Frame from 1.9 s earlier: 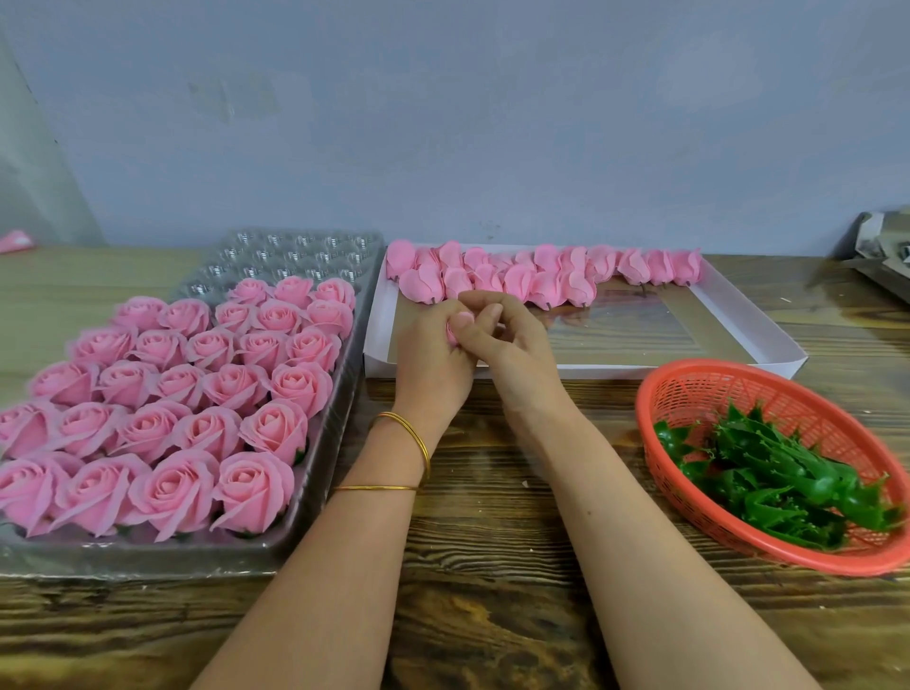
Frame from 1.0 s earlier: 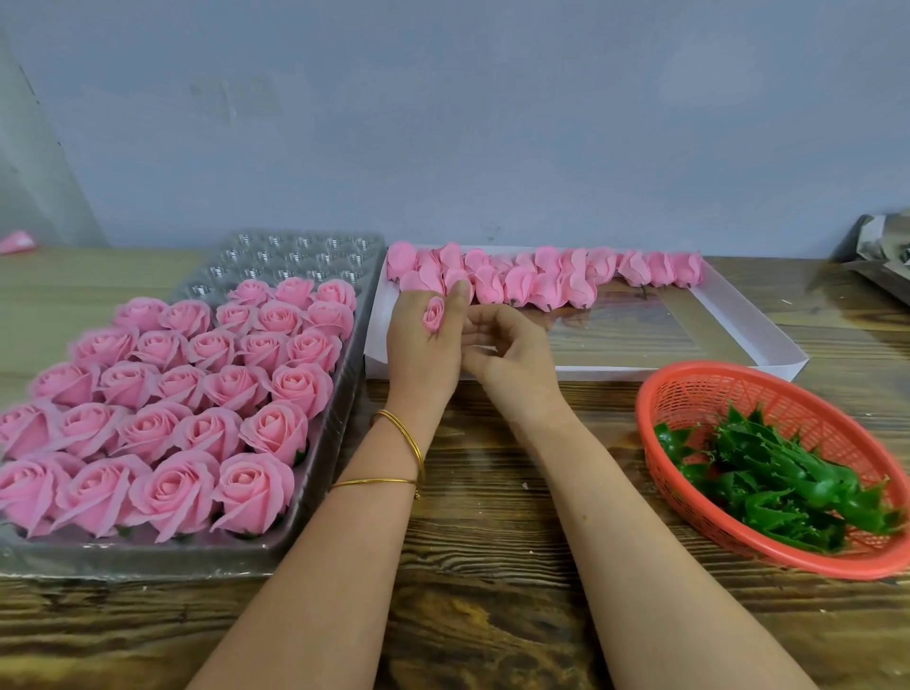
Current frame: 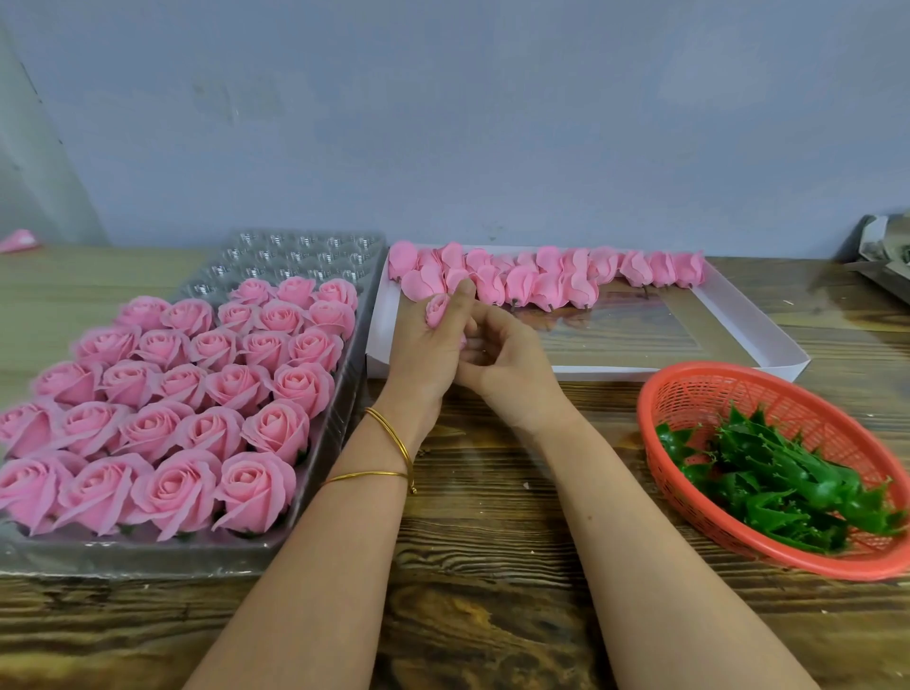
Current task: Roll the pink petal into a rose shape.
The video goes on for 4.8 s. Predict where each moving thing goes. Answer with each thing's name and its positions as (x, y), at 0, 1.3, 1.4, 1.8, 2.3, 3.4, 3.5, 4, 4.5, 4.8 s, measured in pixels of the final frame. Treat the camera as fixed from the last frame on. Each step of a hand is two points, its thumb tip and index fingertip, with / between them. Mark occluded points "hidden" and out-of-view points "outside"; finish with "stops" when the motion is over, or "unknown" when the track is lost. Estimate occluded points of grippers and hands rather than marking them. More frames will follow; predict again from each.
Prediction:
pink rose bud: (437, 310) (445, 312) (447, 313) (457, 331) (453, 329) (436, 316) stops
left hand: (471, 279)/(476, 320) (492, 294)/(497, 314) (485, 296)/(482, 323) (501, 312)/(503, 322) (489, 305)/(487, 341) (482, 284)/(475, 330) (474, 280)/(469, 331) (486, 287)/(486, 328) (473, 281)/(470, 332) (484, 287)/(484, 332)
right hand: (448, 366)/(445, 325) (458, 356)/(442, 323) (473, 337)/(460, 322) (461, 315)/(467, 318) (455, 318)/(464, 326) (448, 354)/(435, 323) (446, 357)/(435, 327) (451, 356)/(445, 339) (447, 358)/(452, 332) (451, 358)/(443, 334)

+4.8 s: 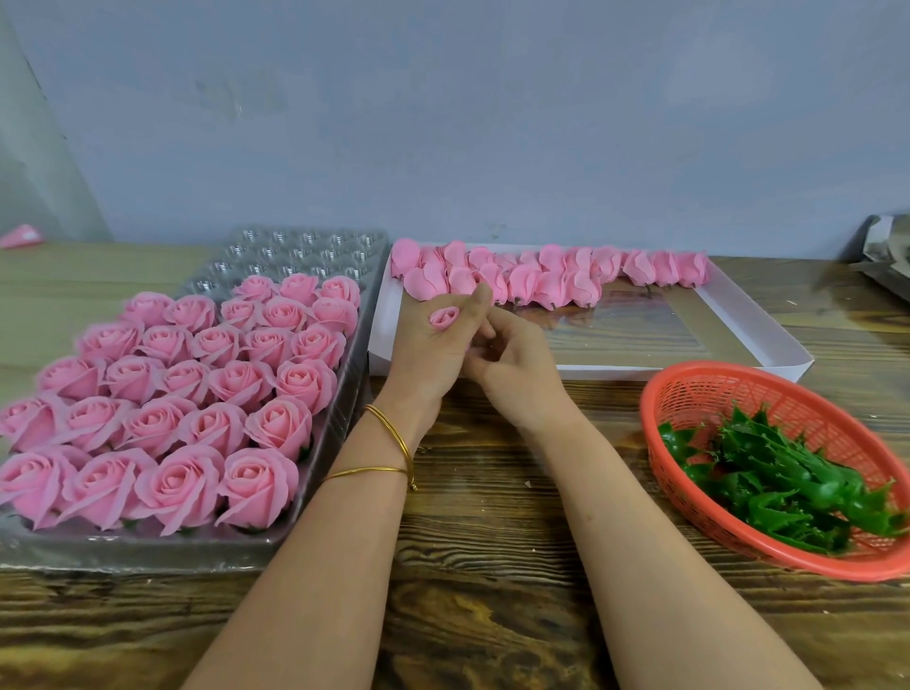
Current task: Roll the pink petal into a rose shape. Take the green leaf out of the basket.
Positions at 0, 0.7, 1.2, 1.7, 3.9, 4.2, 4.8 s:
green plastic leaf calyx: hidden hidden hidden hidden hidden (682, 417) (674, 306)
left hand: (487, 285)/(486, 330) (488, 283)/(494, 317) (474, 278)/(476, 329) (488, 282)/(486, 326) (452, 275)/(462, 326) (453, 275)/(461, 327) (453, 274)/(469, 327)
right hand: (454, 356)/(445, 332) (456, 354)/(446, 321) (451, 362)/(450, 324) (458, 356)/(446, 331) (679, 439)/(661, 422) (691, 417)/(665, 406) (676, 307)/(655, 296)

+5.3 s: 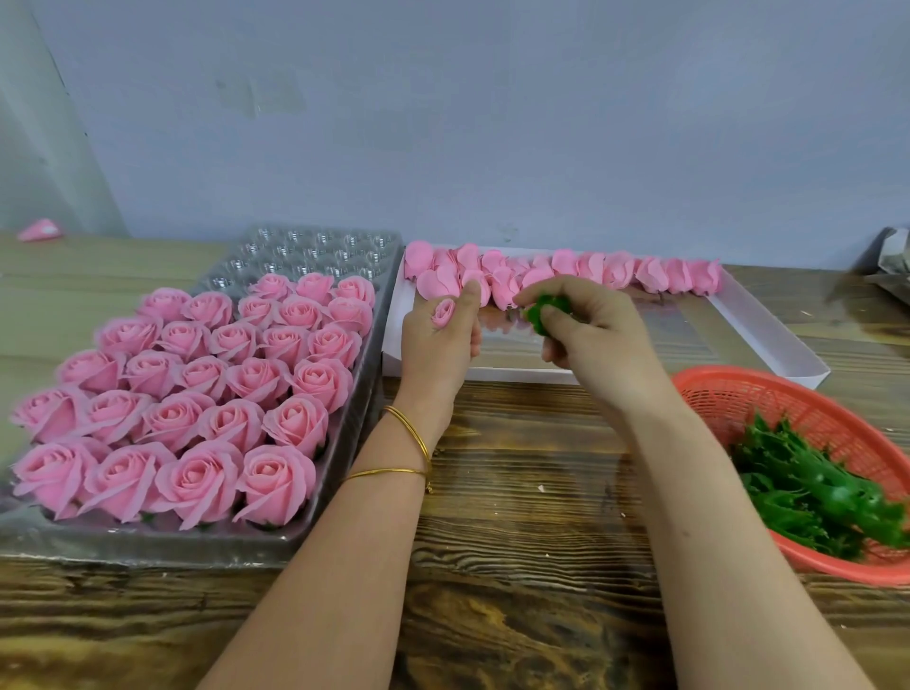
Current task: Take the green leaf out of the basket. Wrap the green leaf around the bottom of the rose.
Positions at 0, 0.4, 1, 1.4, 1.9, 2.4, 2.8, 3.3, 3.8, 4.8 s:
pink rose bud: (444, 312) (440, 311) (456, 324) (464, 325) (469, 325) (470, 327) (475, 329) stops
green plastic leaf calyx: (547, 313) (511, 338) (489, 347) (479, 344) (485, 340) stops
left hand: (469, 277)/(485, 330) (463, 277)/(482, 333) (445, 269)/(478, 308) (449, 264)/(492, 303) (458, 267)/(498, 312) (458, 270)/(495, 311) (469, 273)/(506, 312) (472, 276)/(505, 312) (478, 272)/(517, 307) (482, 271)/(517, 283)
right hand: (546, 313)/(516, 302) (514, 318)/(493, 309) (497, 349)/(483, 331) (485, 352)/(470, 331) (491, 346)/(475, 328) (481, 365)/(479, 325) (481, 360)/(481, 325) (498, 345)/(486, 324) (491, 337)/(484, 319) (487, 350)/(483, 324)

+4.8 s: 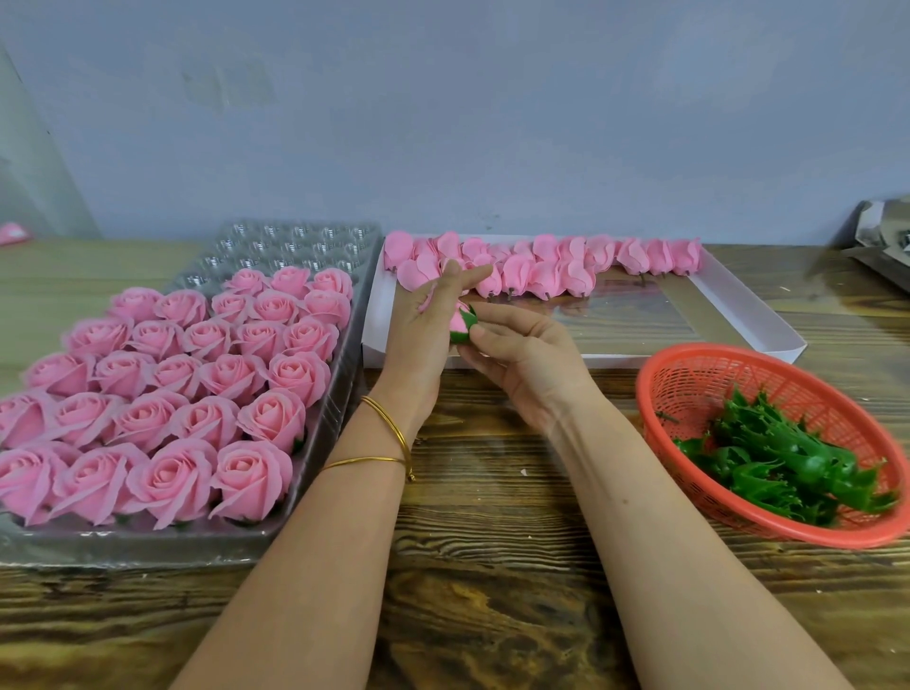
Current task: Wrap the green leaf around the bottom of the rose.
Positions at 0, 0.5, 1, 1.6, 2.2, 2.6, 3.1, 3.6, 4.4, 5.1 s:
pink rose bud: (456, 319) (457, 320) (453, 319) (459, 319) (461, 329) (474, 292) (458, 304) (456, 305) (488, 332) (485, 330)
left hand: (457, 257)/(494, 268) (456, 262)/(476, 317) (452, 263)/(466, 317) (466, 262)/(499, 270) (481, 275)/(507, 292) (520, 308)/(491, 286) (516, 317)/(505, 321) (509, 299)/(514, 307) (515, 327)/(523, 337) (491, 320)/(503, 347)
right hand: (466, 337)/(460, 311) (459, 345)/(481, 316) (465, 330)/(453, 317) (459, 346)/(462, 312) (457, 352)/(455, 323) (468, 337)/(467, 311) (460, 358)/(486, 309) (465, 358)/(478, 321) (497, 295)/(481, 305) (463, 305)/(459, 334)

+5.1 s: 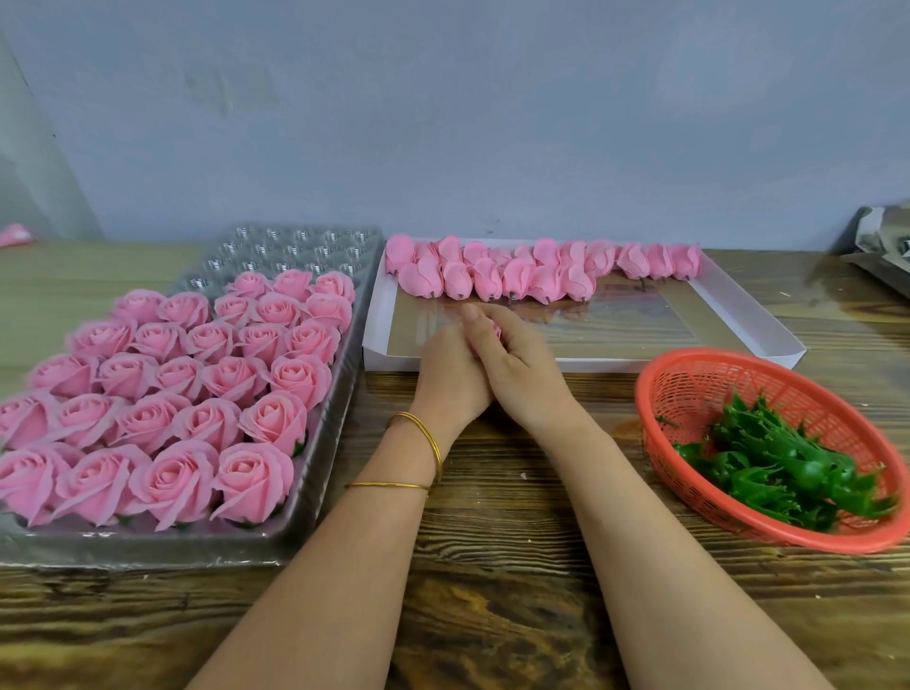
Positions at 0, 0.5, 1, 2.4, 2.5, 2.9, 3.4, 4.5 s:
left hand: (491, 323)/(503, 351) (488, 327)/(496, 346) (523, 363)/(525, 351) (510, 391)/(511, 365) (510, 382)/(511, 361) (524, 356)/(521, 335) (519, 328)/(528, 317) (497, 334)/(511, 346)
right hand: (464, 309)/(459, 337) (446, 329)/(462, 357) (482, 304)/(462, 314) (472, 338)/(445, 329) (467, 339)/(444, 323) (480, 308)/(462, 288) (480, 298)/(472, 290) (435, 342)/(441, 312)

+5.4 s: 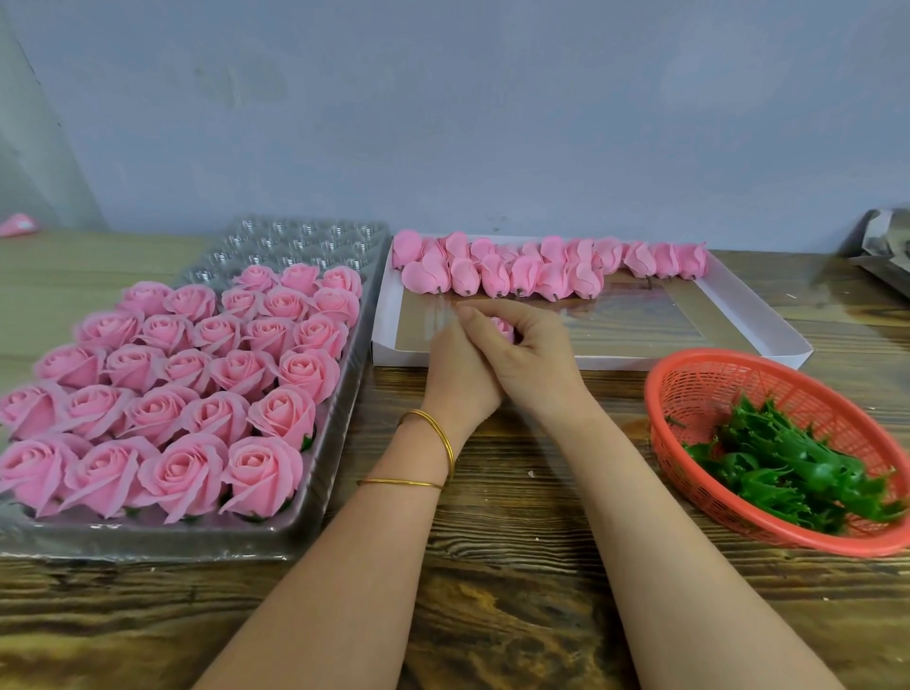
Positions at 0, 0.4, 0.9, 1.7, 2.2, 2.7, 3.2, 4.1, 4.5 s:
left hand: (505, 317)/(512, 334) (504, 325)/(515, 341) (517, 327)/(532, 346) (545, 386)/(538, 363) (536, 378)/(537, 355) (546, 387)/(552, 368) (532, 357)/(540, 349) (505, 326)/(515, 347) (523, 345)/(532, 355)
right hand: (461, 312)/(447, 311) (458, 326)/(453, 309) (468, 350)/(459, 316) (498, 292)/(466, 333) (505, 277)/(444, 303) (499, 305)/(469, 317) (503, 287)/(481, 310) (452, 325)/(453, 310) (475, 338)/(487, 311)

